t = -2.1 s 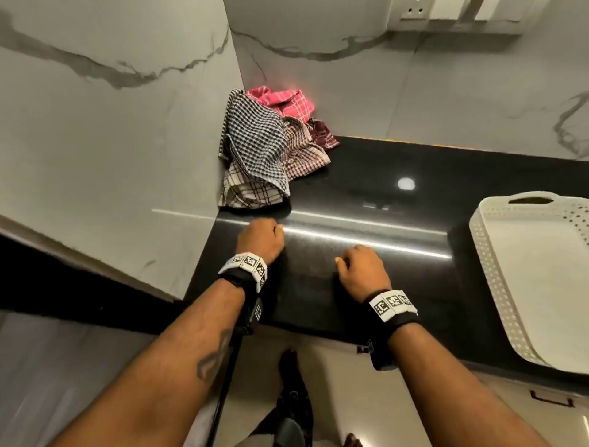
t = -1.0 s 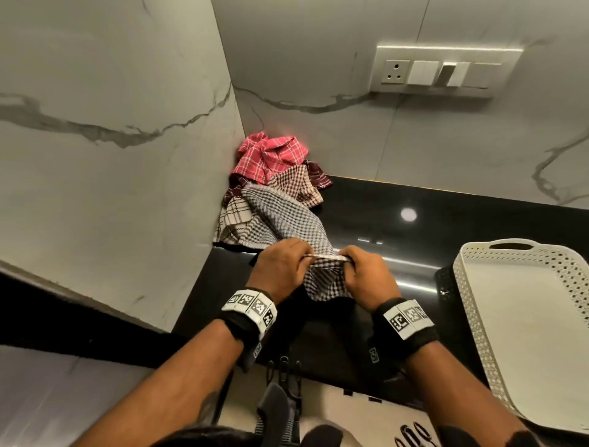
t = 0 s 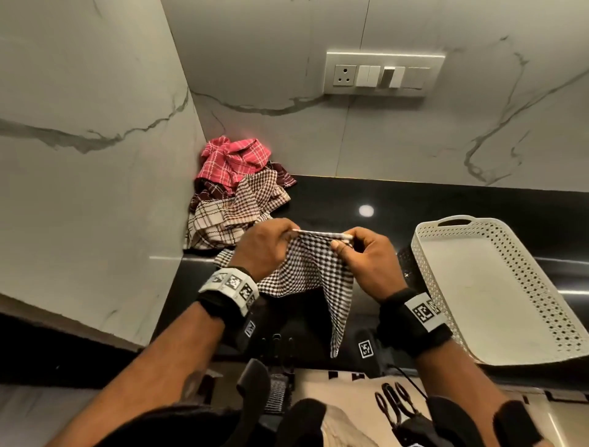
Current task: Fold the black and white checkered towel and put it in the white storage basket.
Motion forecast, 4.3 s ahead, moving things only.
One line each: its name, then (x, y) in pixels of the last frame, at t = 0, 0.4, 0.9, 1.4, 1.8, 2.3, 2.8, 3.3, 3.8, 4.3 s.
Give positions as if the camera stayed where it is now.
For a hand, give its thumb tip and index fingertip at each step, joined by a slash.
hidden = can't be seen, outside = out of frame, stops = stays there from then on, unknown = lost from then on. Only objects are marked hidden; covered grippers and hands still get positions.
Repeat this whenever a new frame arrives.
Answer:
black and white checkered towel: (308, 265) (290, 272) (298, 253) (320, 116) (328, 283) (348, 362) (335, 302) (329, 291) (328, 290) (323, 290)
left hand: (293, 235)/(298, 235) (304, 234)/(308, 227) (256, 204)/(253, 205) (212, 17)/(219, 17) (253, 319)/(255, 316) (260, 382)/(263, 385) (277, 254)/(276, 257) (281, 244)/(278, 246) (278, 244)/(274, 238) (304, 285)/(297, 255)
right hand: (335, 243)/(337, 247) (310, 241)/(314, 235) (369, 229)/(374, 240) (462, 27)/(455, 30) (409, 304)/(404, 301) (416, 390)/(413, 386) (393, 264)/(390, 263) (378, 250)/(376, 253) (376, 246)/(379, 244) (329, 285)/(345, 257)

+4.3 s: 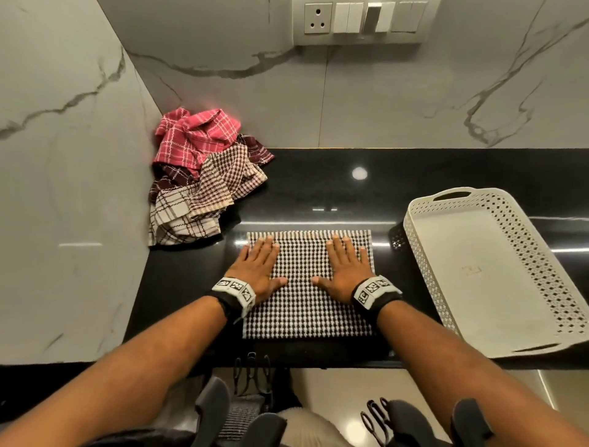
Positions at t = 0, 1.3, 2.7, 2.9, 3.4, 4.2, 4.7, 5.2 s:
black and white checkered towel: (305, 285) (312, 296) (298, 290) stops
left hand: (286, 277)/(277, 244) (286, 345)/(270, 306) (237, 279)/(230, 284) (239, 277)/(231, 282) (242, 278)/(229, 280) (278, 270)/(281, 254) (277, 300)/(264, 268) (273, 309)/(262, 274)
right hand: (313, 276)/(330, 242) (347, 343)/(367, 304) (356, 262)/(357, 261) (358, 263)/(357, 259) (362, 265)/(358, 261) (303, 285)/(305, 255) (323, 298)/(340, 260) (321, 303)/(331, 266)

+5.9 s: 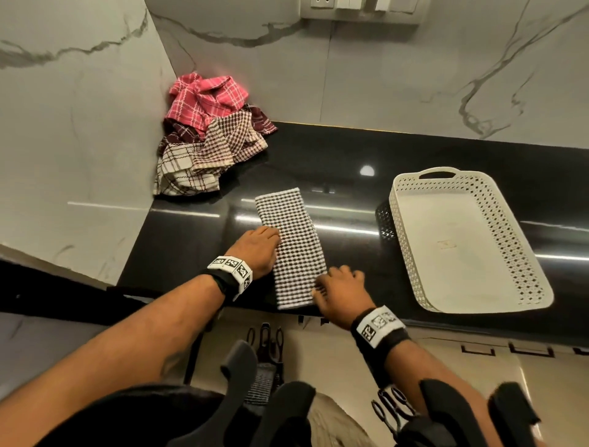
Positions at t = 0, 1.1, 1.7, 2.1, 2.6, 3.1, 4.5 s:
black and white checkered towel: (294, 247) (294, 256) (298, 253) (296, 252) (297, 253) (293, 269) (294, 258)
left hand: (275, 252)/(280, 242) (269, 280)/(266, 279) (280, 258)/(270, 262) (283, 281)/(282, 261) (289, 309)/(289, 262) (273, 293)/(278, 280) (291, 267)/(290, 238)
right hand: (313, 292)/(319, 286) (310, 290)/(308, 284) (318, 267)/(324, 274) (303, 286)/(310, 258) (297, 317)/(304, 265) (314, 301)/(305, 282) (287, 277)/(301, 246)

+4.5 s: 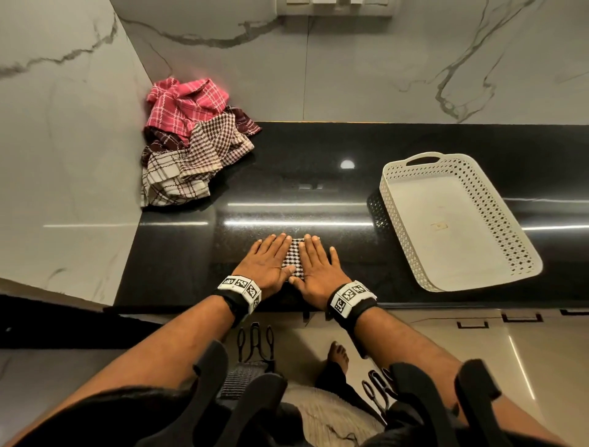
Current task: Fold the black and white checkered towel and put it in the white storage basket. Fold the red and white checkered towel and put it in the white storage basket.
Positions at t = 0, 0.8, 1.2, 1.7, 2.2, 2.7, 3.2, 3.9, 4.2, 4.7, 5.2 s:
black and white checkered towel: (295, 256) (304, 261) (385, 218) (455, 242) (440, 258) (437, 256) stops
red and white checkered towel: (216, 144) (216, 144) (216, 144) (216, 144) (216, 144) (216, 144) (216, 144) (215, 143) (219, 139) (264, 182) (285, 224)
left hand: (293, 265)/(289, 237) (300, 257)/(284, 251) (369, 225)/(354, 191) (434, 224)/(429, 222) (420, 242)/(415, 235) (416, 236)/(415, 229) (396, 197)/(393, 184) (197, 179)/(189, 165) (198, 157)/(197, 159) (274, 207)/(272, 204) (250, 220)/(253, 216)
right hand: (291, 276)/(301, 243) (312, 271)/(335, 246) (392, 233)/(391, 227) (470, 250)/(472, 244) (462, 266)/(458, 262) (456, 269)/(455, 263) (423, 218)/(429, 207) (250, 247)/(252, 217) (249, 247)/(251, 217) (283, 223)/(294, 196) (315, 207)/(304, 204)

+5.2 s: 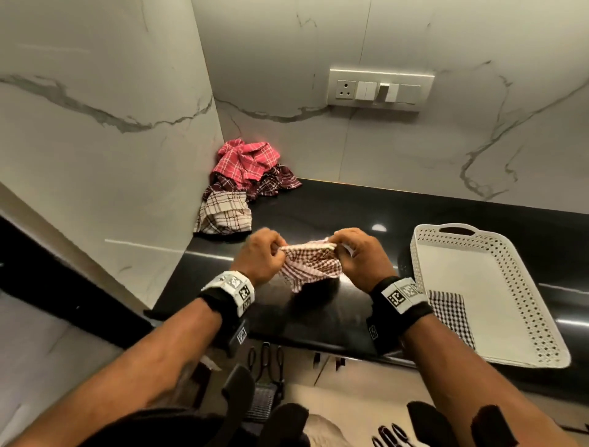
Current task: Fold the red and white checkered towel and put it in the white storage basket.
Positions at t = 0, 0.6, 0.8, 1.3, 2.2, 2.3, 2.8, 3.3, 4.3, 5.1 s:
red and white checkered towel: (310, 263) (303, 249) (309, 266) (297, 255) (324, 120) (320, 153) (309, 283) (312, 319) (310, 310) (305, 303)
left hand: (282, 252)/(284, 250) (268, 205)/(267, 203) (315, 221)/(316, 181) (265, 181)/(269, 182) (233, 74)/(241, 77) (234, 132)/(238, 135) (246, 320)/(247, 325) (251, 306)/(255, 310) (265, 254)/(266, 255) (284, 284)/(277, 255)
right hand: (337, 250)/(328, 245) (356, 178)/(352, 178) (326, 201)/(324, 195) (350, 250)/(346, 252) (409, 83)/(403, 76) (398, 141)/(392, 135) (366, 339)/(362, 338) (376, 317)/(372, 319) (364, 267)/(362, 268) (327, 287)/(352, 263)

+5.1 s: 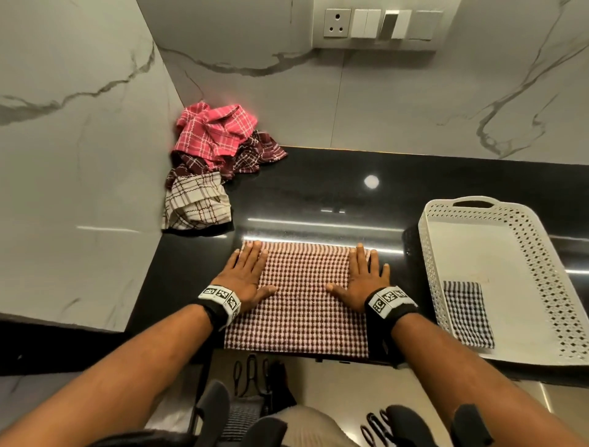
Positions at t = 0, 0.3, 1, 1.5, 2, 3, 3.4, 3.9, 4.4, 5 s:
red and white checkered towel: (302, 300) (305, 286) (303, 285) (306, 292) (306, 311) (306, 291) stops
left hand: (276, 286)/(265, 249) (287, 272)/(276, 239) (294, 307)/(287, 269) (269, 345)/(257, 302) (228, 358)/(241, 333) (251, 270)/(239, 279) (249, 266)/(237, 275) (301, 302)/(304, 275) (256, 299)/(260, 263) (273, 269)/(269, 240)
right hand: (326, 285)/(353, 251) (326, 264)/(349, 234) (308, 302)/(320, 270) (329, 351)/(354, 305) (380, 357)/(365, 347) (371, 286)/(374, 289) (371, 290)/(375, 287) (309, 299)/(312, 270) (340, 307)/(359, 277) (319, 335)/(345, 305)

